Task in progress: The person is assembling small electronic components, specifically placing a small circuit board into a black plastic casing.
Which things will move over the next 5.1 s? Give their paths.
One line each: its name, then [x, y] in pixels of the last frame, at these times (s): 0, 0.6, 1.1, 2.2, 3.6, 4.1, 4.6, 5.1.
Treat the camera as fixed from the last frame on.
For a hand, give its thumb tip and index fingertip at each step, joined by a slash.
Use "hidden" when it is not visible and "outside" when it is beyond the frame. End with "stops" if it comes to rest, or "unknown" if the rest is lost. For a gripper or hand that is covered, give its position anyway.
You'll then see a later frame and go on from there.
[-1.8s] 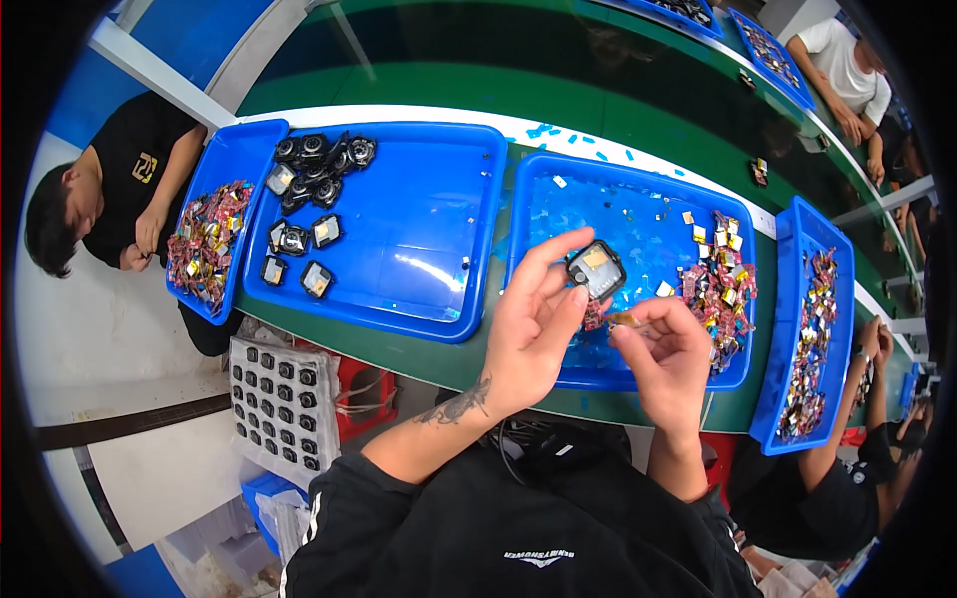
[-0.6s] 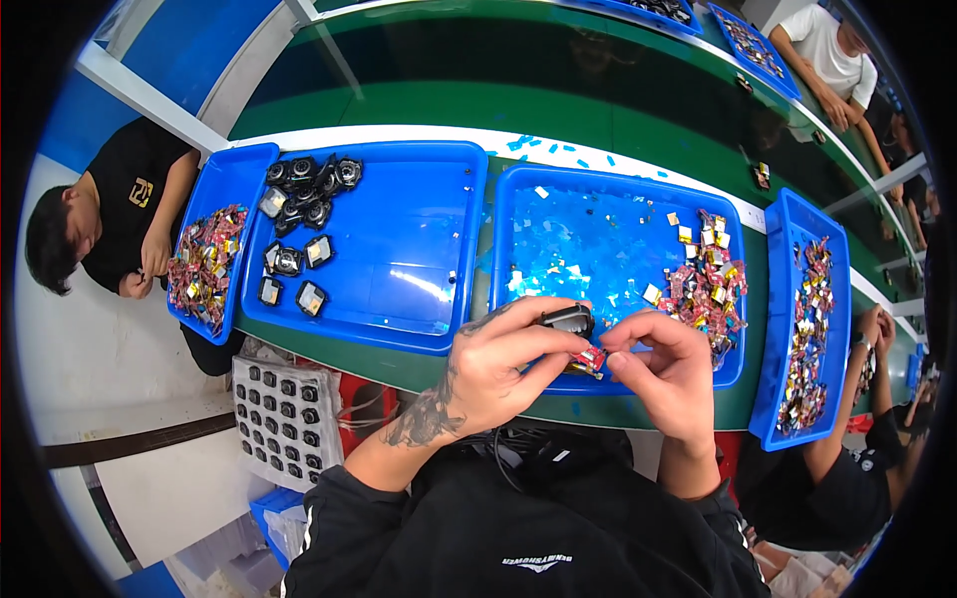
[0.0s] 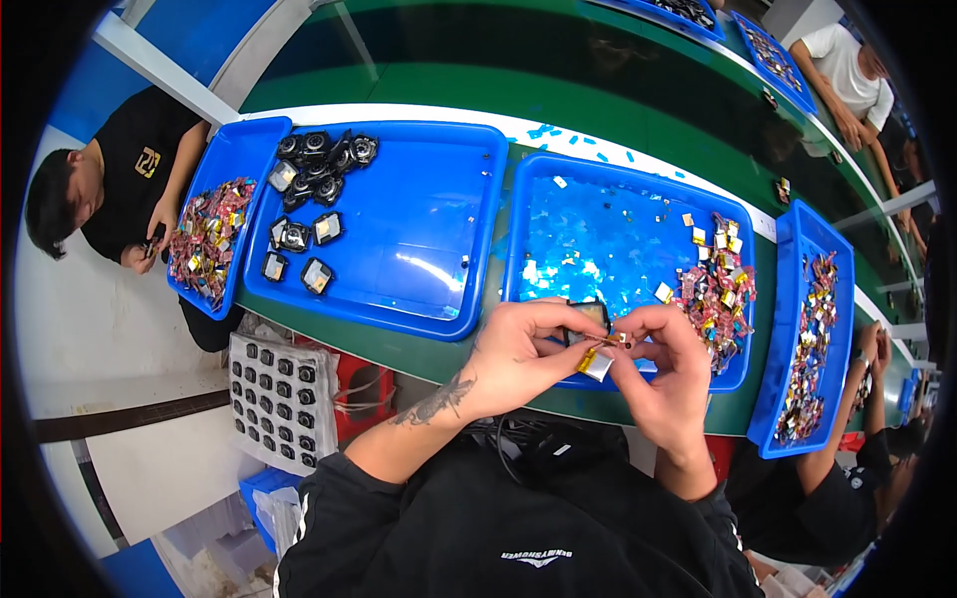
black plastic casing: [588, 318] [578, 321] [585, 315] [727, 148] stops
red circuit board with battery: [604, 353] [590, 345] [587, 334] [723, 140] stops
black plastic casing: [317, 277] [317, 277] [317, 277] [380, 250] [576, 272] [560, 266] [553, 268] [571, 255]
red circuit board with battery: hidden hidden hidden hidden [633, 319] [613, 306] [601, 290] [621, 312]
left hand: [588, 350]/[602, 334] [578, 350]/[604, 292] [583, 344]/[595, 284] [380, 242]/[375, 216] [614, 333]/[610, 318] [600, 315]/[600, 297] [597, 299]/[594, 290] [577, 278]/[579, 220]
right hand: [605, 351]/[619, 325] [602, 340]/[634, 308] [599, 338]/[617, 297] [725, 177]/[725, 174] [632, 322]/[642, 316] [620, 293]/[634, 293] [644, 293]/[639, 266] [635, 317]/[643, 301]

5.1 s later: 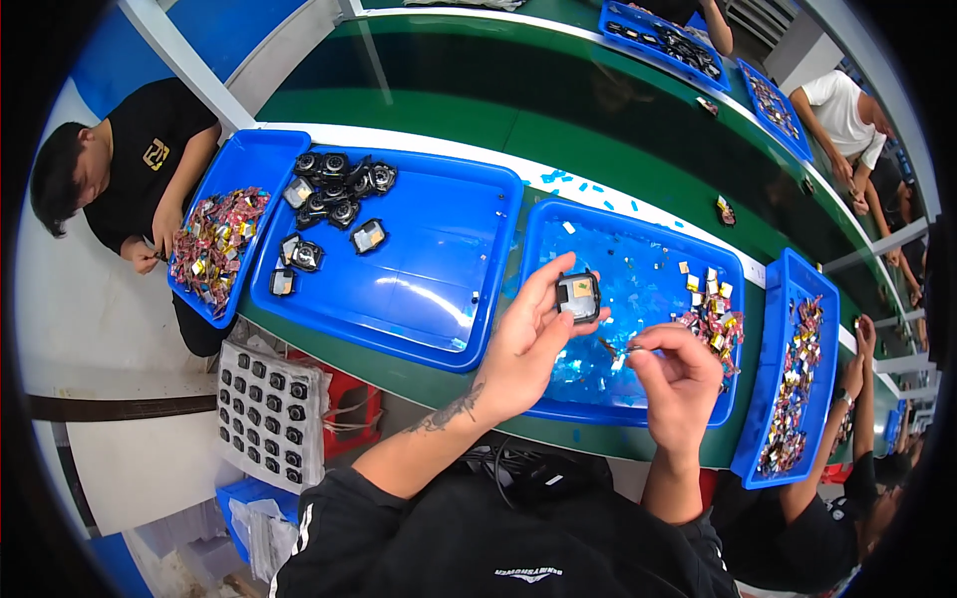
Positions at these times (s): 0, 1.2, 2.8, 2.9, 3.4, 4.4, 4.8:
black plastic casing: [577, 298] [593, 340] [576, 339] [575, 338] [569, 346] [505, 334] [674, 175]
red circuit board with battery: [618, 351] [586, 378] [585, 373] [586, 371] [581, 356] [512, 335] [666, 170]
left hand: [580, 318]/[583, 264] [575, 361]/[586, 314] [565, 362]/[587, 341] [564, 363]/[586, 342] [579, 361]/[584, 355] [580, 353]/[565, 287] [368, 253]/[354, 222]
right hand: [630, 356]/[638, 341] [598, 358]/[604, 356] [603, 365]/[609, 353] [604, 362]/[610, 351] [603, 362]/[616, 346] [591, 342]/[607, 312] [650, 189]/[673, 179]

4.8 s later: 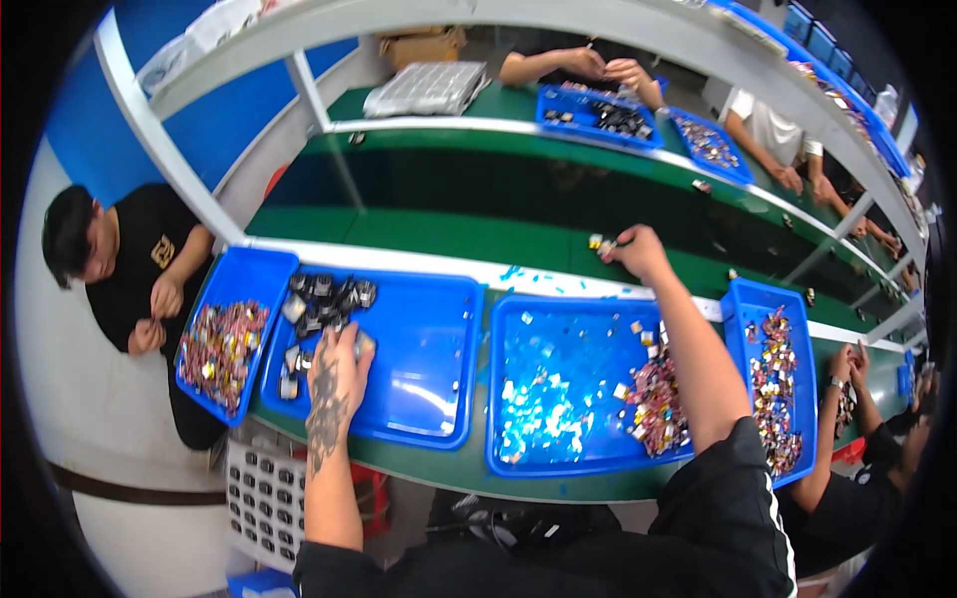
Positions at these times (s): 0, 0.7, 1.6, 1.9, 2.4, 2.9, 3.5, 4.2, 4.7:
black plastic casing: [609, 248] [649, 269] stops
red circuit board with battery: [601, 245] [650, 264] stops
black plastic casing: [362, 344] [469, 364] [491, 370] [505, 374] [560, 378] [563, 395] [552, 385] [584, 371] [595, 383]
red circuit board with battery: hidden hidden hidden [667, 330] [604, 415] [574, 426] [579, 429] [584, 406] [585, 414]
left hand: [363, 352]/[348, 327] [471, 363]/[471, 340] [513, 394]/[522, 376] [527, 396]/[537, 381] [593, 409]/[594, 394] [590, 434]/[584, 420] [572, 417]/[579, 405] [581, 384]/[584, 358] [581, 401]/[586, 373]
right hand: [604, 258]/[624, 244] [654, 337]/[654, 324] [657, 333]/[665, 329] [678, 322]/[682, 326] [599, 402]/[600, 400] [591, 413]/[596, 411] [583, 412]/[573, 388] [597, 384]/[596, 369] [599, 398]/[599, 391]

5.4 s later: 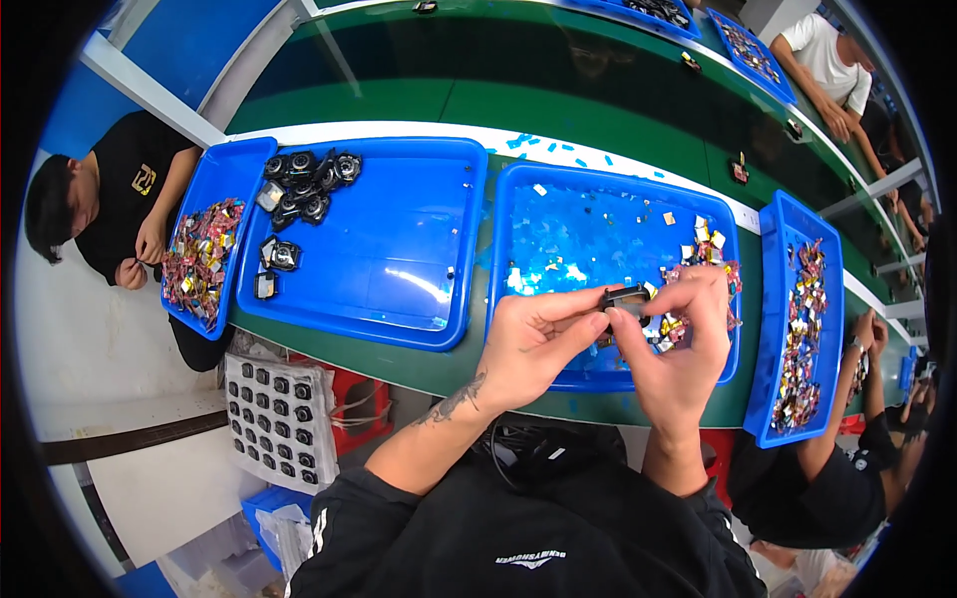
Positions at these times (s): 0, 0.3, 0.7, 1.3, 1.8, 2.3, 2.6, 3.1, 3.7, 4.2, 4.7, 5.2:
black plastic casing: [627, 299] [606, 267] [599, 282] [594, 306] [594, 291] [598, 297] [600, 296] [601, 293] [626, 126] [692, 149] stops
red circuit board with battery: [610, 335] [611, 308] [612, 316] [605, 331] [597, 317] [599, 322] [600, 323] [603, 319] [616, 124] [669, 140] stops
left hand: [598, 322]/[609, 289] [585, 295]/[585, 260] [582, 308]/[612, 285] [592, 339]/[604, 324] [589, 326]/[599, 280] [588, 328]/[599, 289] [590, 327]/[598, 285] [589, 318]/[601, 283] unknown
right hand: [625, 311]/[652, 307] [633, 320]/[659, 276] [629, 323]/[633, 304] [612, 326]/[633, 293] [608, 317]/[639, 296] [603, 320]/[632, 300] [605, 320]/[637, 304] [601, 312]/[628, 268] [626, 129]/[637, 116] [681, 149]/[688, 126] [660, 361]/[669, 345] [781, 390]/[804, 356]

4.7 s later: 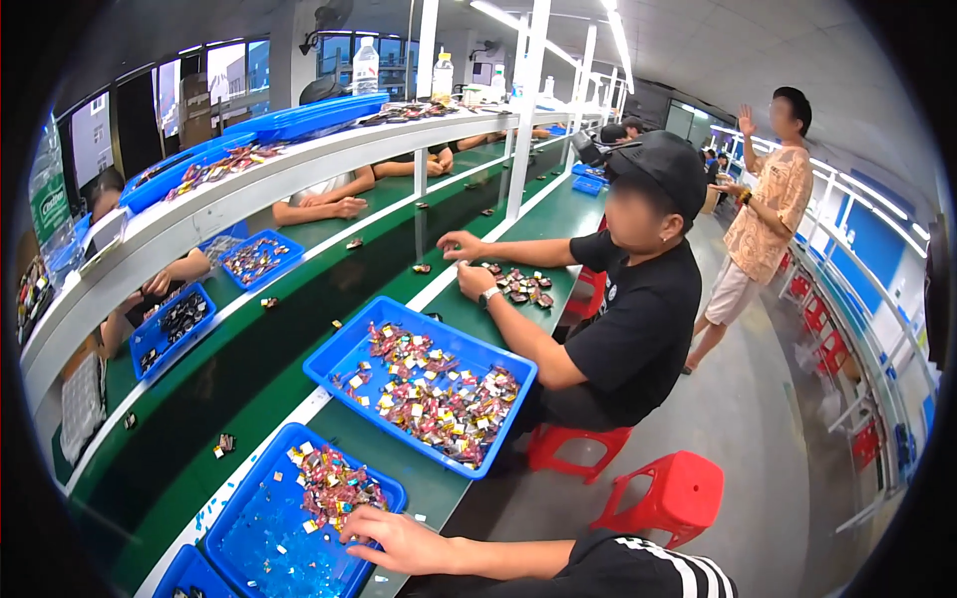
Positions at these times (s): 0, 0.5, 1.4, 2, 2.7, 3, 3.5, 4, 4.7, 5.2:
black plastic casing: hidden hidden hidden outside [237, 537] [251, 548] [254, 556] [243, 555] [263, 559] [267, 559]
handful of red circuit boards: hidden hidden [448, 405] [359, 437] [309, 495] stops
right hand: [353, 550]/[346, 537] [448, 437]/[425, 406] [459, 414]/[439, 400] [369, 441]/[355, 415] [335, 483]/[299, 458] [326, 488]/[316, 478] [330, 492]/[323, 482] [331, 502]/[321, 494] [293, 557]/[288, 547] [293, 560]/[296, 556]

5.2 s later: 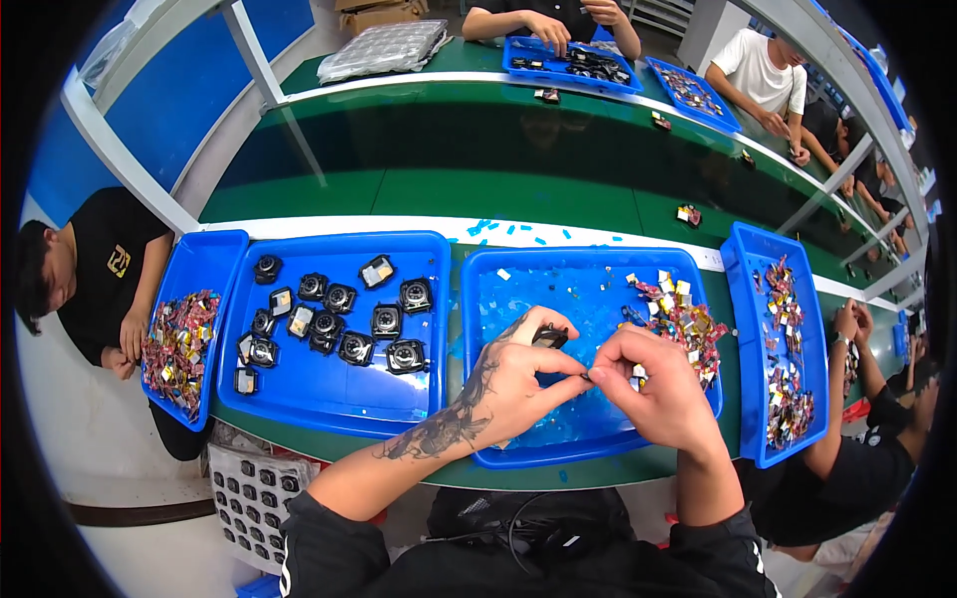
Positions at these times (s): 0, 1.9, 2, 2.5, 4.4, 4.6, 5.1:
black plastic casing: [549, 338] [508, 325] [510, 307] [583, 327] [577, 330] [579, 344] [575, 329]
red circuit board with battery: [588, 378] [560, 350] [554, 342] [588, 358] [590, 373] [596, 380] [586, 341]
left hand: [580, 383]/[580, 371] [523, 326]/[523, 285] [510, 307]/[517, 288] [571, 347]/[583, 306] [565, 369]/[593, 339] [570, 378]/[587, 357] [574, 368]/[583, 332]
right hand: [595, 374]/[602, 373] [579, 351]/[573, 330] [564, 364]/[555, 340] [593, 345]/[600, 340] [608, 370]/[614, 357] [612, 374]/[618, 369] [591, 359]/[617, 333]

